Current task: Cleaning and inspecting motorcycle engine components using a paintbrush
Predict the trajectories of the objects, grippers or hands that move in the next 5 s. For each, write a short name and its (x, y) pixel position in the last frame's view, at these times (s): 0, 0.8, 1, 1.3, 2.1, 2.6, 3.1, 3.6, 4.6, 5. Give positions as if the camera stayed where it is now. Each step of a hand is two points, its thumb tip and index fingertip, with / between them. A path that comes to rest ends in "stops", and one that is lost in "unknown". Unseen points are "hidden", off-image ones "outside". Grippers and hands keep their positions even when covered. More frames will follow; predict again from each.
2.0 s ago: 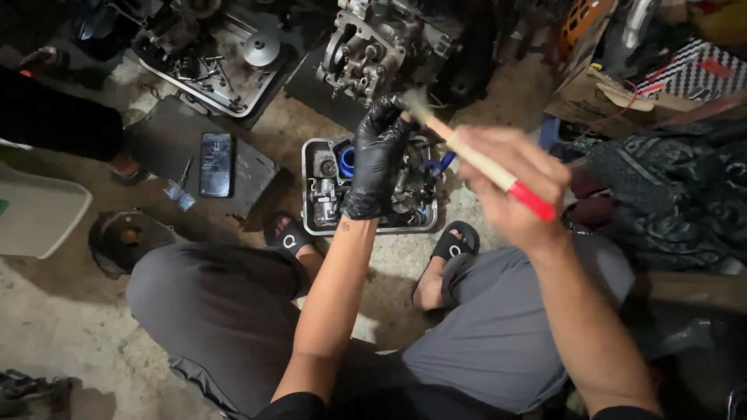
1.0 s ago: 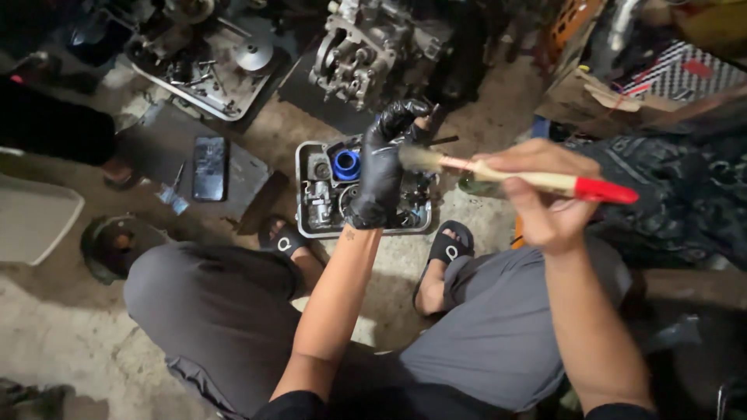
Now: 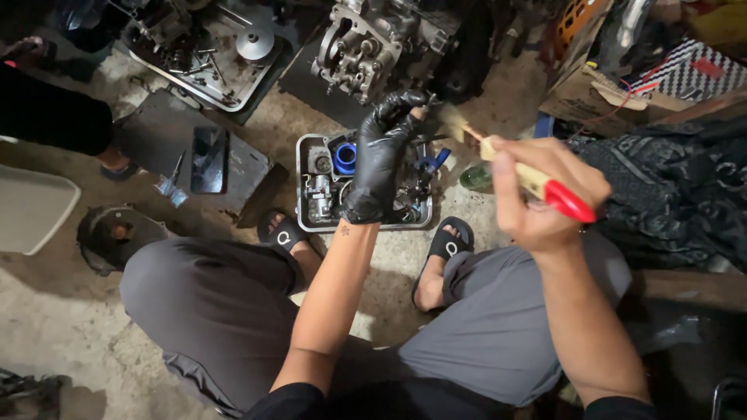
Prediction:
paintbrush with red-tipped handle: (504, 160) (508, 151) (496, 152) (506, 158) (505, 156) (528, 169) (539, 168) (540, 168) (545, 149) (555, 145)
small metal bolt: (430, 103) (440, 99) (440, 106) (430, 91) (434, 93) (439, 107) (438, 118) (435, 119) (439, 114) (442, 117)
left hand: (422, 114)/(421, 99) (434, 109)/(433, 100) (437, 113)/(428, 99) (424, 105)/(423, 92) (433, 101)/(427, 91) (431, 112)/(432, 94) (429, 120)/(427, 106) (427, 117)/(430, 107) (434, 120)/(433, 99) (439, 122)/(436, 99)
right hand: (501, 152)/(497, 145) (504, 149)/(497, 139) (489, 151)/(487, 144) (500, 162)/(506, 152) (494, 161)/(494, 153) (540, 168)/(543, 164) (554, 166)/(549, 166) (552, 166)/(539, 163) (562, 146)/(554, 141) (573, 149)/(568, 142)

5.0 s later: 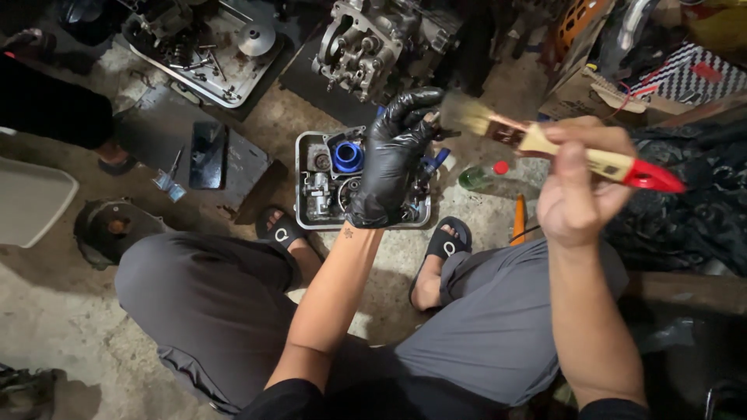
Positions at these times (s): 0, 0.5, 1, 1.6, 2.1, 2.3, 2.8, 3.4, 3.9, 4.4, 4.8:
paintbrush with red-tipped handle: (553, 144) (555, 141) (564, 132) (546, 136) (542, 137) (544, 139) (542, 139) (545, 141) (532, 137) (528, 146) (507, 159)
small metal bolt: (441, 114) (410, 97) hidden hidden hidden hidden hidden hidden hidden hidden hidden
small metal bolt: hidden hidden hidden hidden hidden hidden hidden hidden (349, 85) (425, 102) (425, 111)
left hand: (437, 119)/(436, 96) (404, 97)/(403, 78) (337, 168)/(333, 170) (362, 203)/(361, 207) (365, 213)/(367, 211) (363, 204)/(359, 199) (370, 209)/(367, 204) (348, 182)/(350, 188) (342, 95)/(339, 84) (415, 112)/(407, 97) (420, 123)/(411, 105)
right hand: (571, 148)/(566, 141) (572, 134)/(575, 134) (589, 123)/(587, 124) (566, 127)/(557, 130) (560, 129)/(550, 129) (565, 131)/(558, 133) (561, 130)/(552, 131) (561, 133)/(551, 131) (547, 134)/(540, 125) (538, 150)/(532, 139) (509, 163)/(503, 151)

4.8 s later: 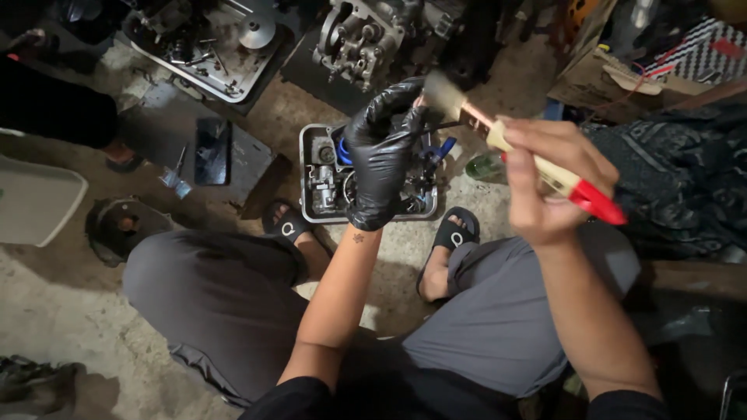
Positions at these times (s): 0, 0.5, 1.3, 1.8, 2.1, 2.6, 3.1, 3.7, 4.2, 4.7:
paintbrush with red-tipped handle: (514, 144) (540, 139) (554, 165) (534, 166) (576, 139) (566, 124) (562, 126) (547, 153) (590, 169) (584, 168)
small metal bolt: (427, 96) (437, 95) (435, 111) (436, 111) (433, 95) (448, 111) (448, 113) (447, 111) (468, 122) (447, 135)
left hand: (423, 108)/(412, 90) (425, 101)/(421, 89) (428, 102)/(431, 88) (432, 101)/(440, 89) (427, 100)/(436, 79) (432, 117)/(444, 104) (436, 112)/(437, 106) (433, 114)/(432, 100) (451, 130)/(454, 118) (440, 145)/(435, 132)
right hand: (515, 147)/(509, 135) (551, 146)/(545, 132) (571, 156)/(561, 159) (537, 152)/(530, 157) (600, 126)/(584, 134) (586, 113)/(589, 121) (577, 115)/(573, 120) (552, 136)/(558, 143) (612, 155)/(598, 156) (596, 161)/(581, 159)

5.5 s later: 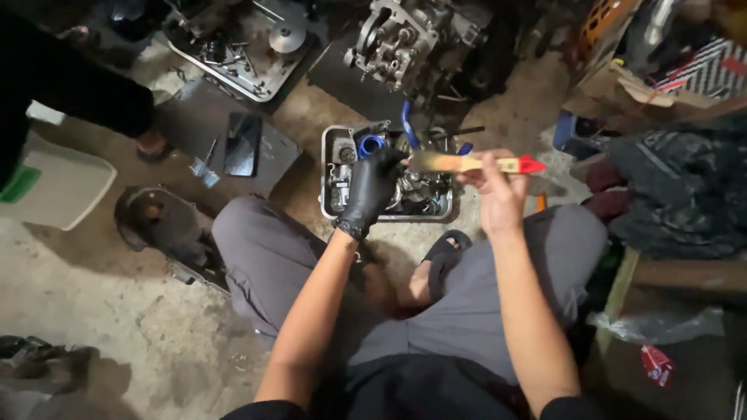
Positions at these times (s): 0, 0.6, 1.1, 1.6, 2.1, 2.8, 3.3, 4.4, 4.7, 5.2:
paintbrush with red-tipped handle: (479, 165) (460, 163) (468, 168) (478, 171) (476, 166) (476, 168) (474, 167) (471, 170) stops
left hand: (403, 165)/(407, 156) (399, 174)/(403, 163) (367, 164)/(363, 161) (374, 191)/(370, 195) (381, 194)/(375, 201) (398, 202)/(389, 195) (392, 196)/(385, 199) (375, 206)/(374, 206) (375, 202)/(369, 202) (389, 200)/(380, 203)
right hand: (489, 154)/(487, 157) (460, 157)/(460, 160) (467, 159)/(466, 162) (482, 160)/(476, 166) (481, 156)/(475, 162) (480, 157)/(474, 165) (475, 156)/(470, 163) (473, 160)/(468, 166) stops

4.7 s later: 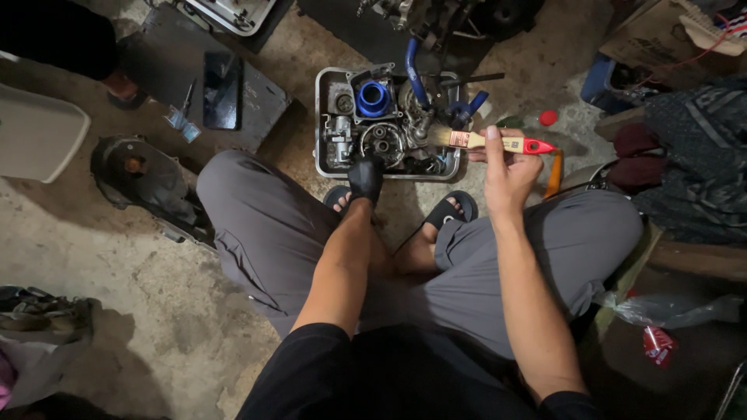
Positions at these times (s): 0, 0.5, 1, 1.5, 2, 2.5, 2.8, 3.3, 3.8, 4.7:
left hand: (377, 159)/(371, 159) (392, 158)/(383, 160) (398, 158)/(393, 162) (389, 146)/(385, 147) (384, 141)/(378, 139) (386, 139)/(379, 141) (385, 135)/(381, 141) (384, 141)/(370, 142) (379, 134)/(366, 141) (406, 126)/(400, 129)

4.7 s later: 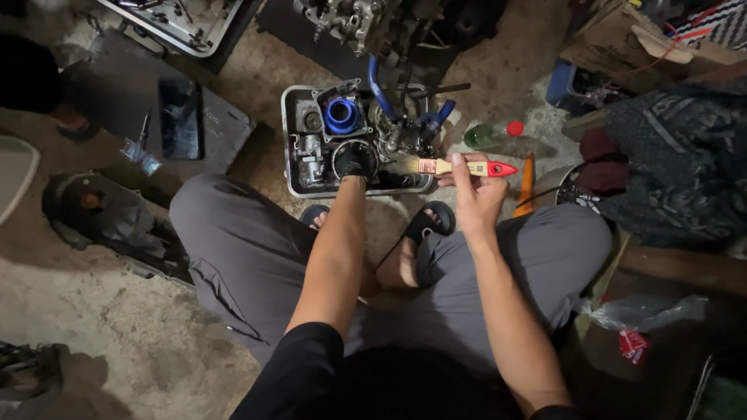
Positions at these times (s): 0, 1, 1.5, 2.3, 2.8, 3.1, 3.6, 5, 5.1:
paintbrush with red-tipped handle: (454, 167) (452, 172) (455, 177) (446, 181) (467, 178) (465, 177) (449, 186) (446, 184) (452, 179)
small metal bolt: hidden hidden (356, 156) (373, 159) (375, 162) (371, 158) (379, 161) (382, 176) (382, 175)
left hand: (379, 148)/(372, 150) (366, 118)/(364, 120) (365, 158)/(366, 151) (379, 160)/(378, 154) (377, 159)/(377, 151) (376, 160)/(376, 154) (380, 160)/(380, 153) (393, 176)/(391, 172) (394, 175)/(392, 172)
right hand: (457, 156)/(453, 161) (455, 160)/(449, 165) (466, 166)/(462, 166) (445, 175)/(447, 175) (477, 171)/(473, 171) (478, 170)/(473, 168) (449, 180)/(450, 180) stops

